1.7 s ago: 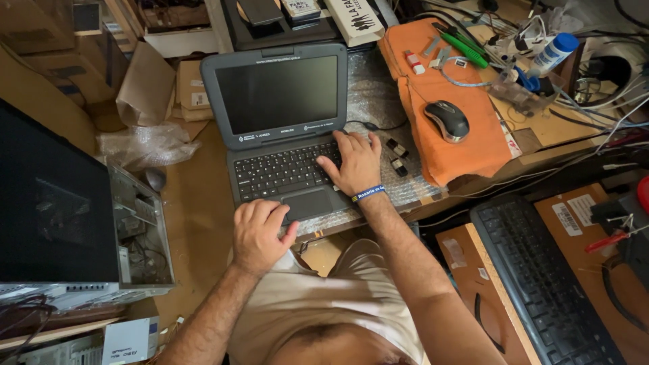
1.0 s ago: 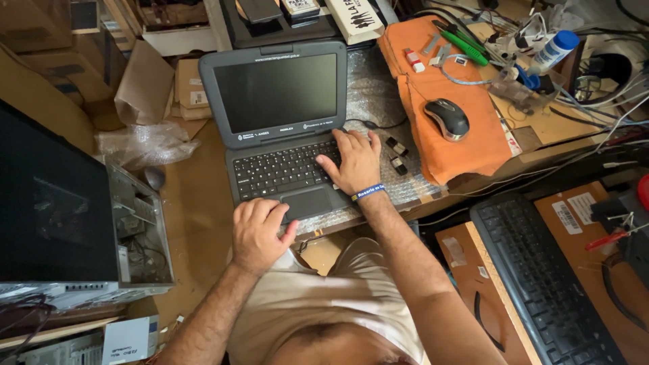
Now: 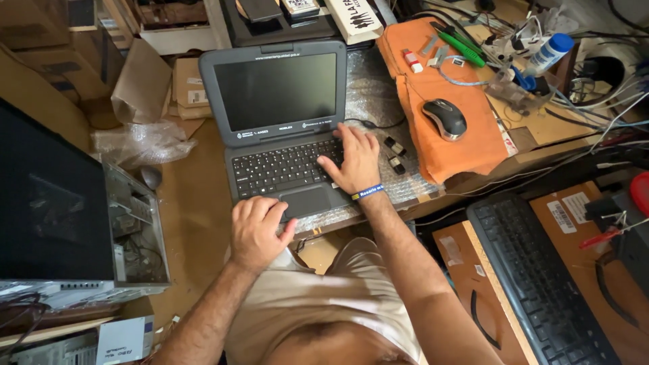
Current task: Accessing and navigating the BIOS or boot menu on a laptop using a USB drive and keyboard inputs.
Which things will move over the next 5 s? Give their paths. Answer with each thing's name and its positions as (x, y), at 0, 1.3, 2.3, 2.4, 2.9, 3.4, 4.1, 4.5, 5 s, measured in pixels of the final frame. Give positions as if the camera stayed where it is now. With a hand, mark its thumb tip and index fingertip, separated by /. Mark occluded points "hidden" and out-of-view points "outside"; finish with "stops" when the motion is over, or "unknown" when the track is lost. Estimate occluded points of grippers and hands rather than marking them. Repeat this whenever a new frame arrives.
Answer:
right hand: (317, 158)/(340, 122) (313, 164)/(340, 123) (308, 176)/(320, 136) (308, 178)/(318, 138) (310, 177)/(315, 145) (311, 177)/(316, 145) (312, 175)/(316, 144) (314, 170)/(317, 142) (315, 167)/(317, 142)

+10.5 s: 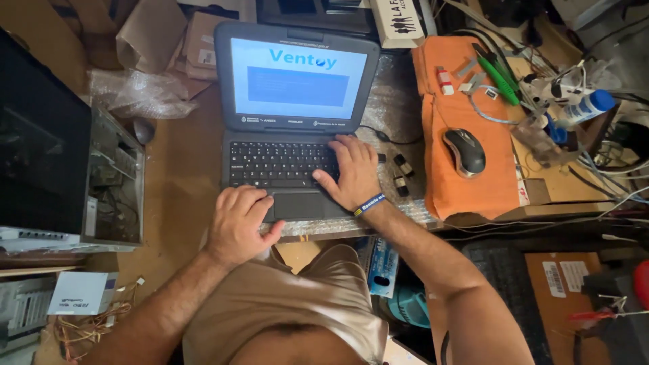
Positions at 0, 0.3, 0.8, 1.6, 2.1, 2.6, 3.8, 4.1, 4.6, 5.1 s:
right hand: (313, 174)/(330, 143) (325, 177)/(337, 145) (327, 216)/(340, 188) (328, 223)/(341, 189) (326, 225)/(348, 182) (328, 224)/(348, 182) (327, 225)/(347, 182) (327, 225)/(348, 178) (325, 225)/(350, 163) (329, 224)/(355, 192)

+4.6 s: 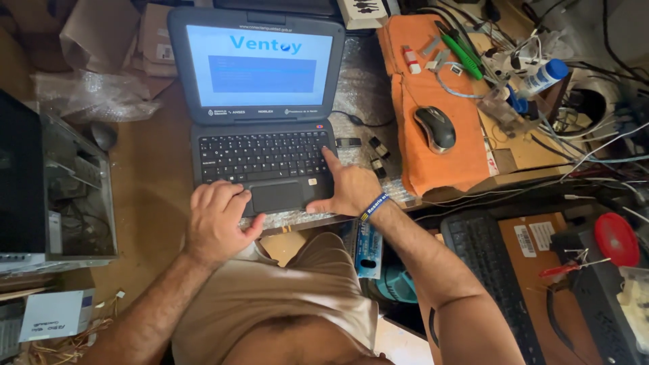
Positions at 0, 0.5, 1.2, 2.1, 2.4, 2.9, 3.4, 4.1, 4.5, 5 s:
right hand: (306, 213)/(325, 149) (309, 212)/(333, 178) (308, 212)/(326, 170) (304, 214)/(326, 154) (309, 213)/(329, 173) (306, 214)/(329, 150) (303, 214)/(329, 151) (308, 211)/(334, 194) (308, 211)/(335, 198) (307, 210)/(328, 176)

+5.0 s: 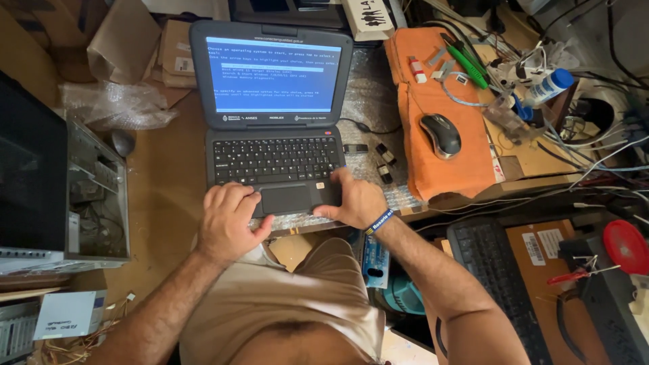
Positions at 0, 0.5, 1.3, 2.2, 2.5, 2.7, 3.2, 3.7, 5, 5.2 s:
right hand: (315, 213)/(335, 181) (313, 211)/(335, 158) (313, 208)/(334, 158) (317, 208)/(342, 198) stops

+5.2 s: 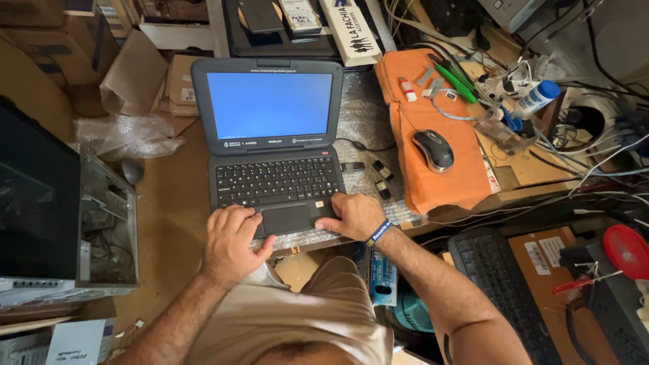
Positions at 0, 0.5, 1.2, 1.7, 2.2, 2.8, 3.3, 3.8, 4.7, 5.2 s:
left hand: (272, 236)/(260, 217) (272, 235)/(259, 217) (271, 236)/(259, 218) (272, 236)/(259, 218) (271, 235)/(258, 218) (261, 223)/(239, 192) (261, 228)/(227, 182) (268, 242)/(225, 181) stops
right hand: (317, 225)/(342, 216) (316, 225)/(341, 215) (317, 225)/(342, 215) (316, 224)/(341, 215) (315, 227)/(340, 216) (306, 230)/(315, 192) (300, 237)/(310, 181) (300, 236)/(311, 193) (301, 234)/(322, 225) (301, 234)/(321, 225)

